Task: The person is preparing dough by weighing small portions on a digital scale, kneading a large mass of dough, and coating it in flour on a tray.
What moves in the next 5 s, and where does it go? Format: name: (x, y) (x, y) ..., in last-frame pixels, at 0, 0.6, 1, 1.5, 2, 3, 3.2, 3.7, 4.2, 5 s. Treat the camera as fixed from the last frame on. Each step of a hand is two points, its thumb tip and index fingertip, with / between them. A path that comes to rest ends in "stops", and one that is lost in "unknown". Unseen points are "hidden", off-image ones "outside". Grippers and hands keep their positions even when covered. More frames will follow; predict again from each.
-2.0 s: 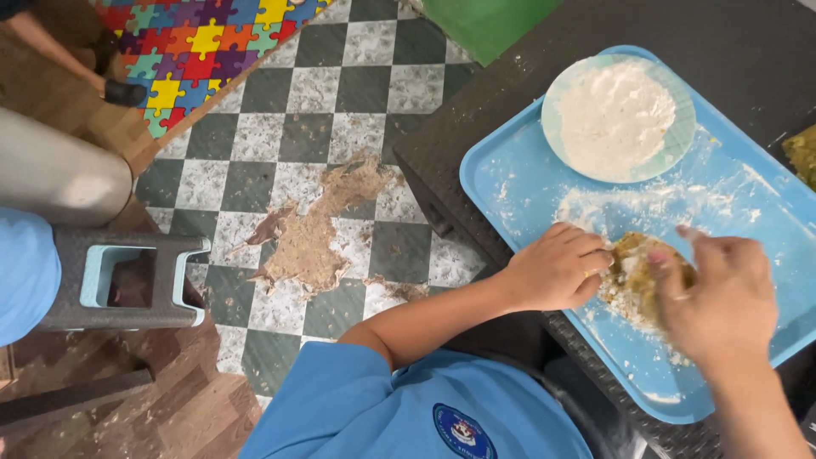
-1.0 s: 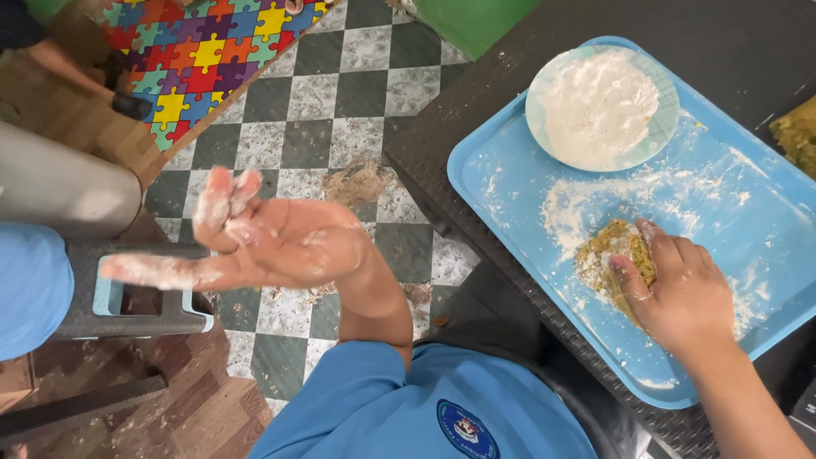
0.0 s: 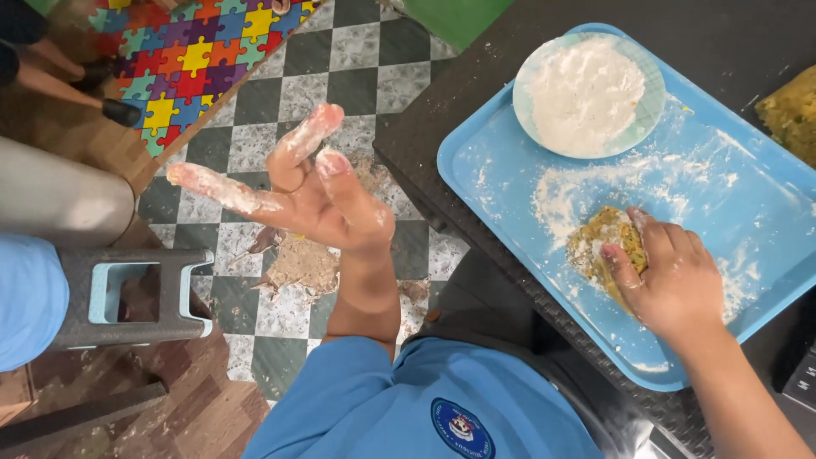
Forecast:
small yellow herb dough portion: (612, 255) (613, 257) (615, 257) (621, 256) (615, 254) (632, 267) (648, 263) (703, 232) (729, 235) (694, 252)
left hand: (318, 160)/(199, 184) (374, 148)/(269, 148) (443, 157)/(345, 138) (561, 192)/(532, 138) (587, 206)/(590, 150) (579, 206)/(582, 147) (579, 206)/(582, 147) (579, 209)/(586, 155) (579, 203)/(582, 154) (580, 210)/(589, 164)
right hand: (612, 254)/(634, 216) (611, 253)/(634, 216) (610, 252)/(633, 215) (611, 248)/(633, 216) (615, 251)/(632, 212) (583, 239)/(613, 212) (614, 218)/(633, 201) (692, 199)/(726, 175) (722, 193)/(743, 138) (664, 212)/(695, 187)

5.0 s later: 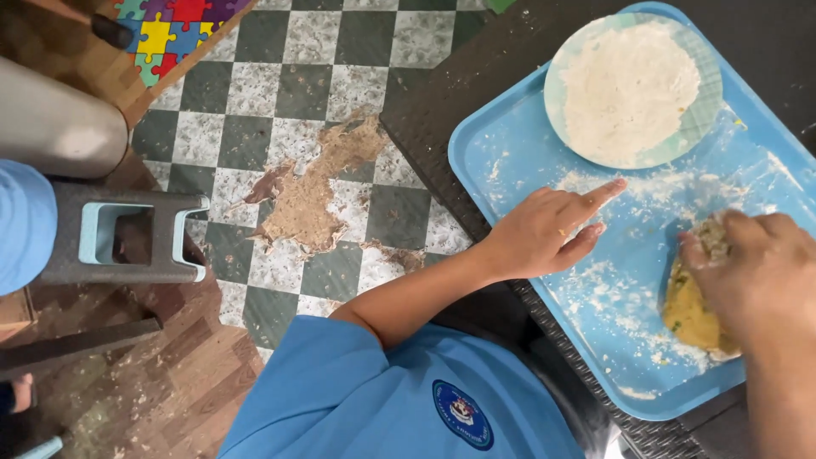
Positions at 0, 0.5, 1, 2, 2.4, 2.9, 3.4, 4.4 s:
small yellow herb dough portion: (709, 286) (696, 287) (687, 304) (720, 253) (705, 272) (667, 277) (654, 274) (656, 269)
left hand: (599, 231)/(620, 185) (597, 232)/(619, 193) (599, 230)/(618, 200) (596, 230)/(615, 205) (593, 228)/(611, 206) (596, 229)/(615, 182) (596, 230)/(620, 189) (594, 232)/(617, 195)
right hand: (688, 237)/(728, 216) (671, 235)/(716, 242) (675, 267)/(737, 219) (694, 217)/(755, 225) (583, 281)/(656, 233) (660, 260)/(690, 228) (613, 301)/(689, 258) (668, 229)/(705, 205)

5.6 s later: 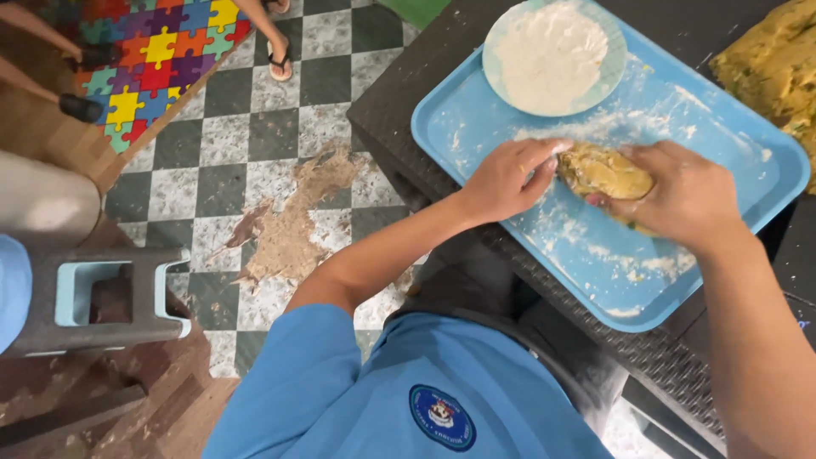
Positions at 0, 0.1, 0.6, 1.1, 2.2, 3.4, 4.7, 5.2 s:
small yellow herb dough portion: (612, 181) (599, 183) (605, 178) (613, 184) (613, 184) (642, 180) (631, 199) (642, 187)
left hand: (557, 166)/(575, 146) (552, 132)/(565, 112) (555, 64)/(544, 60) (573, 38)/(579, 37) unknown
right hand: (593, 207)/(628, 153) (593, 223)/(613, 154) (581, 186)/(587, 149) (637, 170)/(637, 137) (715, 170)/(717, 147) (645, 163)/(658, 135) (629, 159)/(640, 147) (657, 121)/(667, 137)

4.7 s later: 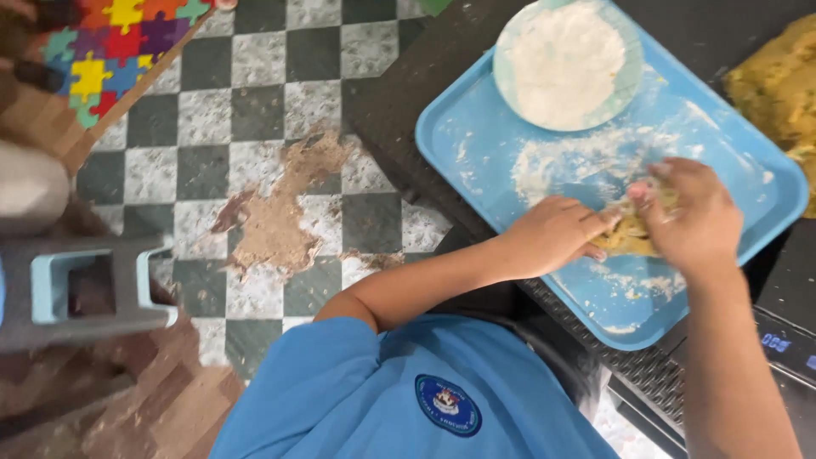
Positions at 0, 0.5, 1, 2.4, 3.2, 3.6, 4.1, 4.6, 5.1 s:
small yellow herb dough portion: (637, 223) (648, 210) (660, 213) (646, 232) (625, 216) (621, 215) (632, 214) (653, 232) (619, 237)
left hand: (603, 255)/(624, 212) (623, 256)/(622, 224) (616, 251)/(611, 216) (605, 266)/(643, 225) (587, 247)/(583, 231) (589, 257)/(593, 230) (596, 250)/(610, 202) (633, 247)/(680, 192) (606, 268)/(643, 227)
right hand: (640, 188)/(651, 171) (669, 144)/(677, 158) (634, 216)/(657, 194) (714, 195)/(693, 171) (642, 189)/(671, 155) (638, 150)/(652, 171) (601, 248)/(653, 194) (641, 262)/(680, 206) (616, 264)/(642, 210)

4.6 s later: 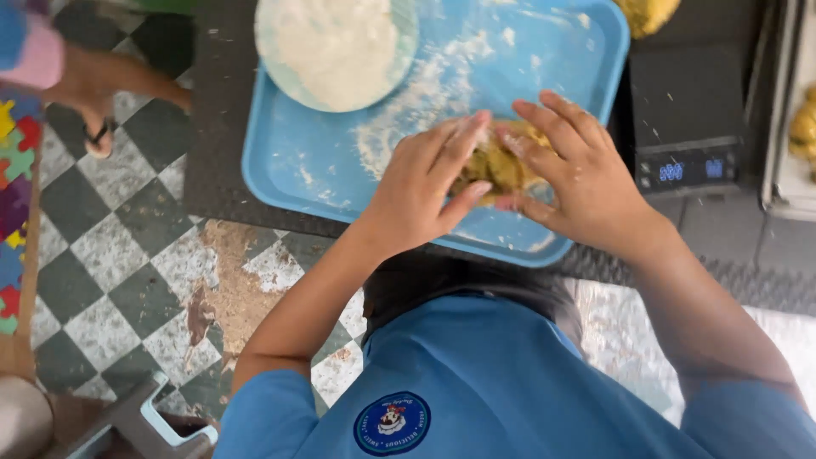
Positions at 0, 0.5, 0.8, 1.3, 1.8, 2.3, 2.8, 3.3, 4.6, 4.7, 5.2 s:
small yellow herb dough portion: (500, 163) (489, 169) (503, 186) (487, 170) (491, 166) (484, 153) (480, 184) (484, 98) (465, 180) (436, 168) (446, 178)
left hand: (490, 190)/(487, 124) (488, 214)/(494, 158) (498, 214)/(471, 180) (485, 205)/(474, 135) (488, 192)/(468, 151) (478, 199)/(464, 119) (474, 217)/(455, 139) (368, 172)/(365, 135) (317, 170)/(306, 136) (318, 171)/(307, 133) (325, 158)/(300, 121)
right hand: (503, 202)/(500, 132) (508, 191)/(492, 134) (507, 231)/(486, 145) (491, 202)/(493, 128) (507, 173)/(502, 152) (495, 193)/(486, 118) (462, 185)/(468, 135) (455, 108)/(484, 67) (408, 212)/(413, 177) (372, 187)/(382, 161) (426, 197)/(434, 177)

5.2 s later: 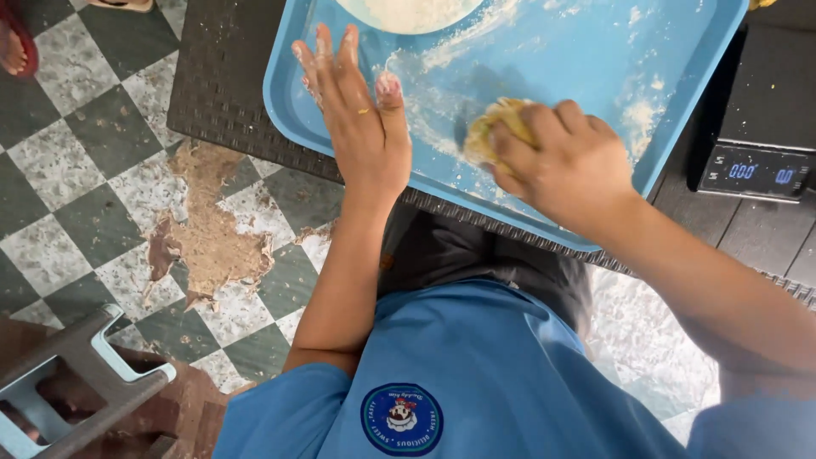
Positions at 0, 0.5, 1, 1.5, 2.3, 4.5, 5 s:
small yellow herb dough portion: (516, 138) (606, 93) (580, 96) (580, 69) (557, 49) hidden outside
blue plastic tray: (500, 70) (500, 70) (500, 70) (500, 70) (500, 70) outside outside
left hand: (385, 86)/(354, 32) (401, 85)/(378, 33) (407, 82)/(379, 30) (429, 88)/(396, 39) (392, 51)/(362, 12) outside outside
right hand: (486, 156)/(503, 134) (631, 90)/(638, 85) (507, 129)/(548, 33) (544, 6)/(567, 6) outside unknown

